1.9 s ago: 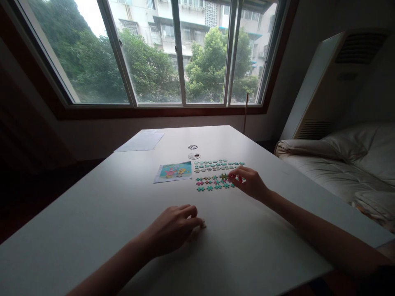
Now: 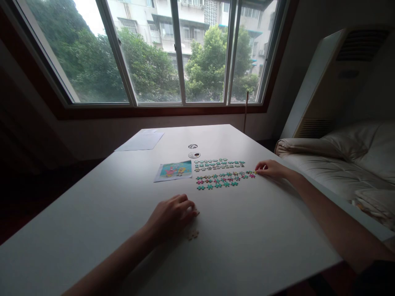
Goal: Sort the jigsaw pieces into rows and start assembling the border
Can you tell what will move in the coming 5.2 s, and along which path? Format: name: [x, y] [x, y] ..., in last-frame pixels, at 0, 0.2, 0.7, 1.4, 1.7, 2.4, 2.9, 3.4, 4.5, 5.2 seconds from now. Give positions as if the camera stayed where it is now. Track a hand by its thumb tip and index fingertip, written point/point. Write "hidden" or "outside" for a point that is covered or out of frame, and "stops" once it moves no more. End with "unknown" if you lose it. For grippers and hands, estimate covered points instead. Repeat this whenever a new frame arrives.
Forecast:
green jigsaw edge piece: [196, 213] [197, 213] [191, 207] hidden hidden [202, 205] [209, 194] [218, 182] [229, 157] [228, 158]
pink and teal jigsaw piece: [193, 235] [193, 235] [193, 235] [193, 235] [193, 235] [193, 235] [193, 235] [198, 232] [196, 213] [200, 201]
left hand: [194, 210]/[194, 211] [196, 215]/[195, 211] [192, 201]/[192, 206] [190, 203]/[192, 207] [189, 198]/[192, 202] [203, 201]/[204, 207] [198, 208]/[198, 211] [193, 236]/[198, 232] [190, 212]/[189, 219] [196, 200]/[197, 209]
right hand: [256, 172]/[256, 172] [255, 170]/[255, 170] [225, 193]/[224, 194] [217, 206]/[216, 207] [216, 204]/[214, 205] [207, 215]/[207, 201] [213, 201]/[212, 192] [222, 187]/[221, 180] [230, 158]/[230, 157] [203, 212]/[204, 197]

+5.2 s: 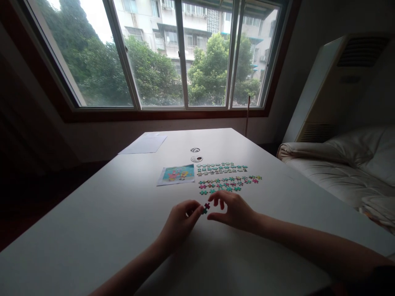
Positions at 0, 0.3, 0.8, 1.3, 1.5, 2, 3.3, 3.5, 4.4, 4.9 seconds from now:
pink and teal jigsaw piece: [206, 207] [204, 211] [208, 215] [231, 172] [232, 171] [260, 176] [264, 182] stops
cartoon puzzle reference picture: [177, 174] [177, 174] [177, 174] [177, 174] [177, 174] [177, 174] [178, 177] [174, 184] [172, 195] [171, 200]
left hand: [203, 207]/[202, 216] [202, 210]/[201, 218] [204, 212]/[203, 221] [194, 211]/[196, 215] [193, 211]/[196, 215] [193, 212]/[195, 216] [183, 201]/[179, 188] [179, 213]/[174, 197] [151, 201]/[155, 190] [149, 208]/[153, 193]
right hand: [209, 219]/[210, 204] [212, 216]/[208, 210] [214, 215]/[214, 214] [239, 175]/[237, 175] [240, 173]/[239, 173] [262, 176]/[263, 176] [237, 205]/[235, 206] [227, 215]/[222, 215] [196, 247]/[188, 209] [195, 245]/[187, 213]

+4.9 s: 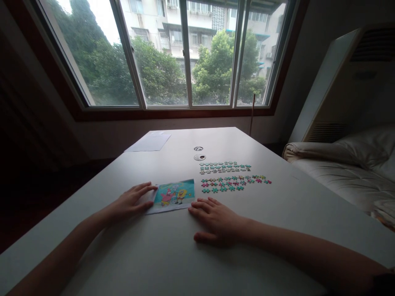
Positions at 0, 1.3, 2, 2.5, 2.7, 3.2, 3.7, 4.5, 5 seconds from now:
teal jigsaw corner piece: [221, 164] [221, 164] [218, 162] [207, 171] [206, 207] stops
right hand: [195, 241]/[188, 209] [220, 161]/[219, 161] [217, 166]/[218, 163] [209, 176]/[207, 174] [206, 208]/[205, 203] [211, 211]/[208, 202] [209, 211]/[206, 205] stops

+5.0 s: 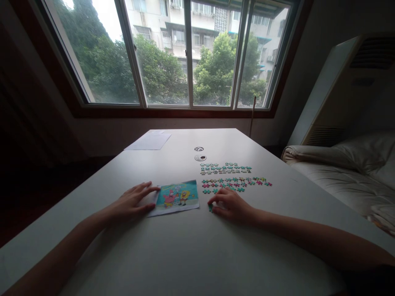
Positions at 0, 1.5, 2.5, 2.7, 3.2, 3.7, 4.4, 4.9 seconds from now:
teal jigsaw corner piece: [213, 169] [210, 169] [237, 204] stops
left hand: [154, 205]/[158, 189] [150, 205]/[155, 188] [152, 203]/[157, 188] [155, 197]/[159, 185] [204, 227]/[212, 211] [207, 229]/[215, 211] [202, 230]/[208, 227] [202, 228]/[207, 229]
right hand: [215, 210]/[209, 205] [211, 170]/[211, 169] [237, 200]/[233, 199] [241, 206]/[237, 201] [241, 207]/[238, 202] [241, 206]/[238, 202] [239, 172]/[238, 170] [236, 173]/[238, 171]

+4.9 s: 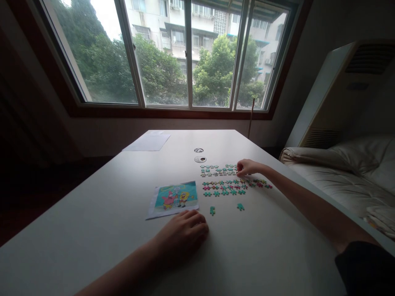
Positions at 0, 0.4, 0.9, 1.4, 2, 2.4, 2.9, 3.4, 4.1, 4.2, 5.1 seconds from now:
pale green jigsaw corner piece: [238, 173] [222, 225] [216, 235] [219, 235] [219, 234] [217, 233] [217, 233] [217, 233] [217, 233] [217, 233] [233, 241]
pale green jigsaw corner piece: [244, 174] [244, 174] [244, 174] [244, 174] [244, 174] [244, 174] [245, 174] [242, 178] [255, 229] [256, 230] [230, 226]
left hand: [205, 234]/[209, 235] [205, 233]/[210, 236] [205, 233]/[210, 236] [209, 247]/[218, 241] [211, 254]/[221, 240] [210, 255]/[219, 240] [210, 253]/[213, 245] [210, 254]/[213, 244] [210, 252]/[216, 245] [210, 252]/[216, 245] [221, 266]/[233, 246]
right hand: [238, 176]/[239, 174] [224, 224]/[221, 216] [219, 235]/[216, 228] [225, 239]/[225, 232] [224, 236]/[223, 230] [247, 175]/[245, 174] [245, 177]/[244, 175] [243, 181]/[241, 179] [262, 239]/[249, 226] [263, 241]/[252, 230] [236, 230]/[232, 224]

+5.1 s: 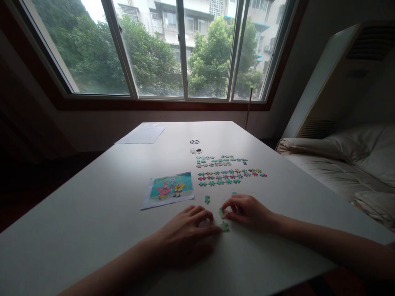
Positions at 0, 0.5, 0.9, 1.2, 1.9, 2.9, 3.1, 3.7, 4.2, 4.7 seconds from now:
pale green jigsaw corner piece: [225, 227] [234, 231] [245, 215] [245, 216] [245, 218] [246, 219] [247, 219] [248, 217] stops
pale green jigsaw corner piece: [222, 213] [222, 214] [212, 224] stops
left hand: [212, 250]/[224, 232] [215, 236]/[224, 215] [204, 242]/[215, 226] [204, 241]/[214, 225] [204, 226]/[212, 203] [205, 253]/[218, 234] [204, 255]/[217, 234] [204, 261]/[216, 236] stops
right hand: [227, 217]/[224, 212] [241, 232]/[232, 230] [248, 215]/[243, 212] [249, 222]/[243, 216] [238, 197]/[234, 193] [251, 227]/[248, 215] [253, 224]/[246, 215] [255, 224]/[249, 213] [253, 223]/[247, 214] [252, 217]/[246, 212]

